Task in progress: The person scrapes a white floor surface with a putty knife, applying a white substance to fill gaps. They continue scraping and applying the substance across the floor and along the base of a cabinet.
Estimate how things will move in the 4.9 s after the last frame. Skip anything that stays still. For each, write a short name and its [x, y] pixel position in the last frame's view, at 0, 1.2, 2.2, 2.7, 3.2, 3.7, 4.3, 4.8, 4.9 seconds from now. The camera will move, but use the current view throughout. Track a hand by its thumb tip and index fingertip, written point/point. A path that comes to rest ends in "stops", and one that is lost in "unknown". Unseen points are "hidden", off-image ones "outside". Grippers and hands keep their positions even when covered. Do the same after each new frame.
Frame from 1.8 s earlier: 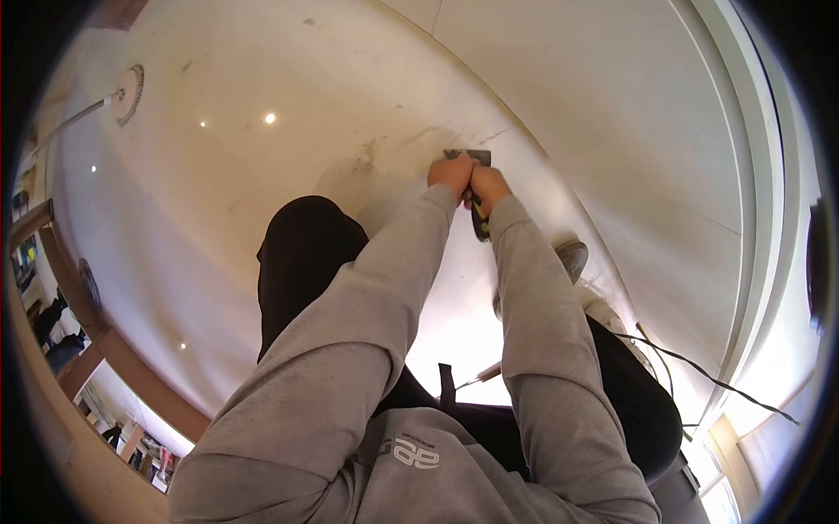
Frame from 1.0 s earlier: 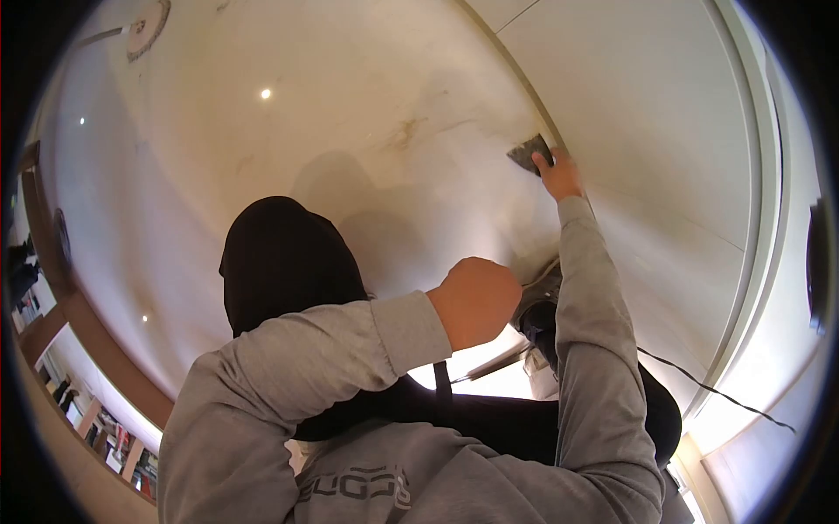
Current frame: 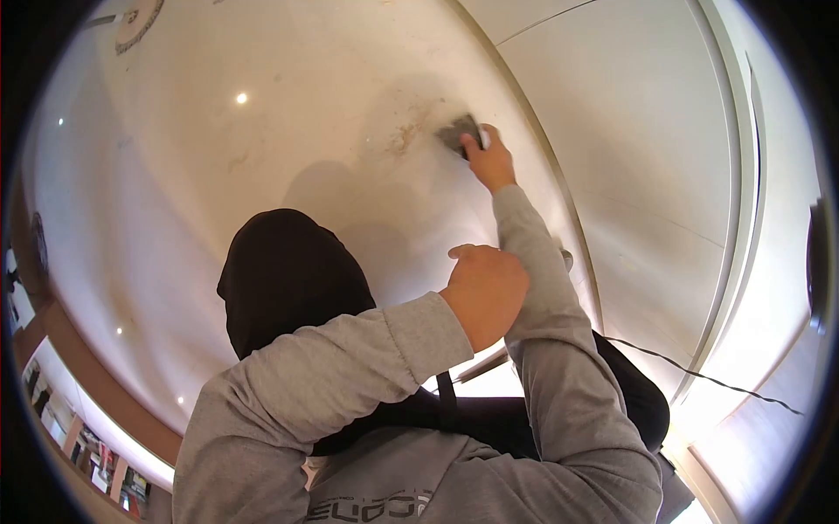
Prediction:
putty knife with black handle: [469, 141] [522, 162] [526, 150] [525, 160] [534, 163] [533, 159] [530, 153] [525, 144] [523, 145]
left hand: [489, 297]/[488, 295] [508, 196]/[508, 205] [516, 178]/[528, 177] [523, 182]/[537, 181] [531, 193]/[545, 190] [529, 189]/[541, 189] [525, 184]/[539, 181] [523, 177]/[538, 176] [524, 177]/[538, 175]
right hand: [471, 140]/[489, 129] [513, 162]/[526, 157] [519, 149]/[528, 152] [519, 156]/[529, 153] [523, 167]/[533, 157] [522, 164]/[531, 152] [521, 156]/[529, 146] stops

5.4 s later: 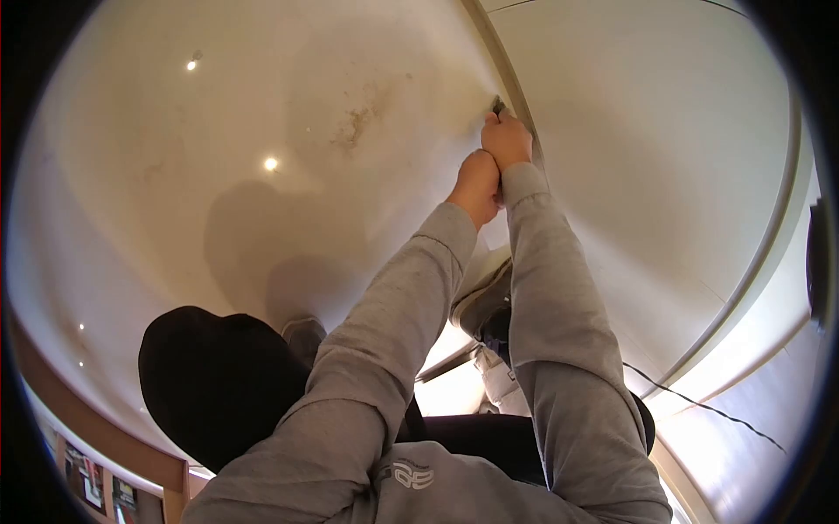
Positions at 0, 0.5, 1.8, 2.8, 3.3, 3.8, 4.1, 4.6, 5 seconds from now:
putty knife with black handle: [498, 114] [495, 115] [503, 136] [523, 180] [518, 167] [518, 178] [518, 177] [515, 161] [515, 195]
left hand: [497, 155]/[512, 158] [493, 147]/[509, 150] [492, 166]/[508, 172] [514, 152]/[510, 174] [510, 144]/[504, 163] [507, 149]/[498, 163] [510, 146]/[499, 160] [505, 138]/[499, 156] [504, 178]/[500, 195]
right hand: [491, 115]/[499, 119] [488, 113]/[499, 108] [493, 140]/[519, 123] [525, 161]/[514, 182] [520, 151]/[511, 173] [518, 157]/[511, 178] [520, 154]/[511, 174] [516, 142]/[506, 164] [510, 205]/[529, 194]

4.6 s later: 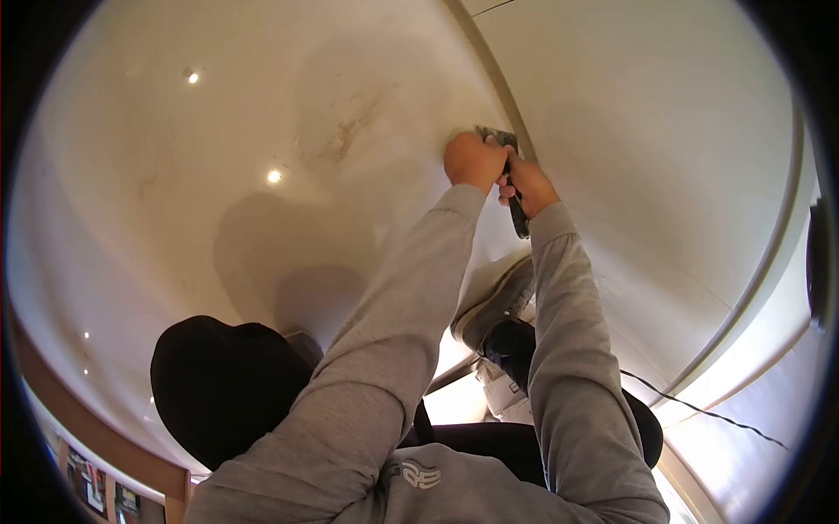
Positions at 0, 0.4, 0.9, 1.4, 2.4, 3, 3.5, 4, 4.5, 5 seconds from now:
putty knife with black handle: [506, 166] [509, 202] [513, 177] [513, 167] [493, 138] [498, 121] [502, 132] [505, 141] [508, 159] [522, 169]
left hand: [495, 143]/[489, 162] [497, 185]/[493, 203] [505, 168]/[506, 181] [504, 155]/[497, 166] [496, 165]/[497, 109] [506, 135]/[515, 119] unknown
right hand: [507, 148]/[498, 170] [503, 213]/[523, 201] [505, 193]/[520, 169] [500, 184]/[523, 160] [746, 358]/[759, 345] [743, 326]/[760, 316] unknown

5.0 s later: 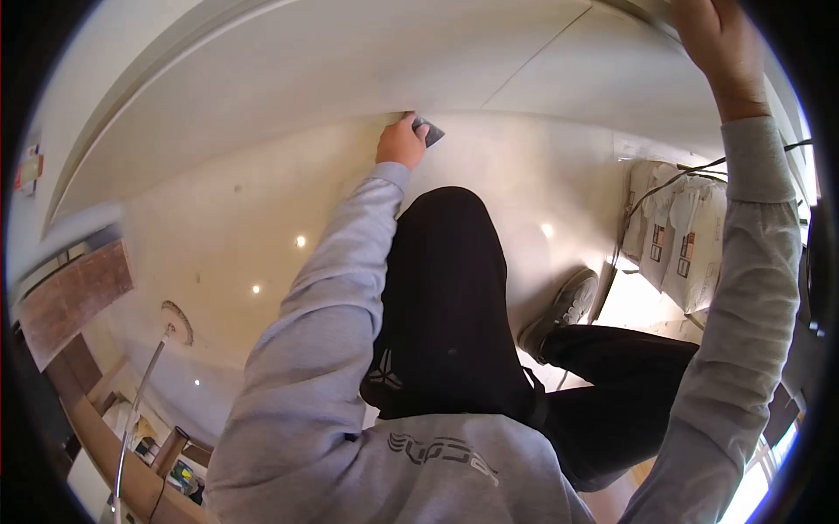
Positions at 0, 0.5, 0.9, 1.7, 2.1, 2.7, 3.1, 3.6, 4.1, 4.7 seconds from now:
putty knife with black handle: [421, 131] [423, 130] [407, 149] [366, 141] [374, 137] [363, 132] [523, 200] [374, 138] stops
left hand: [425, 128]/[411, 114] [427, 125]/[413, 114] [412, 147]/[400, 125] [377, 131]/[359, 145] [382, 127]/[367, 143] [375, 116]/[355, 127] [477, 242]/[463, 277] [380, 123]/[364, 146] stops

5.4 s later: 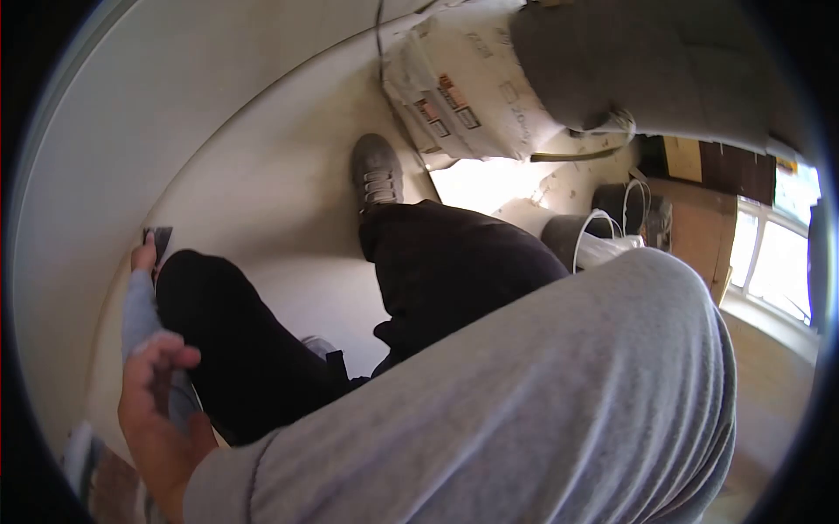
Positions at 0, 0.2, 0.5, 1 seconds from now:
left hand: [146, 247]/[146, 265] [152, 254]/[153, 275] [145, 231]/[151, 254] [150, 226]/[158, 249]
right hand: [278, 382]/[265, 347] [244, 367]/[242, 343] [234, 201]/[226, 183] [231, 178]/[231, 147]

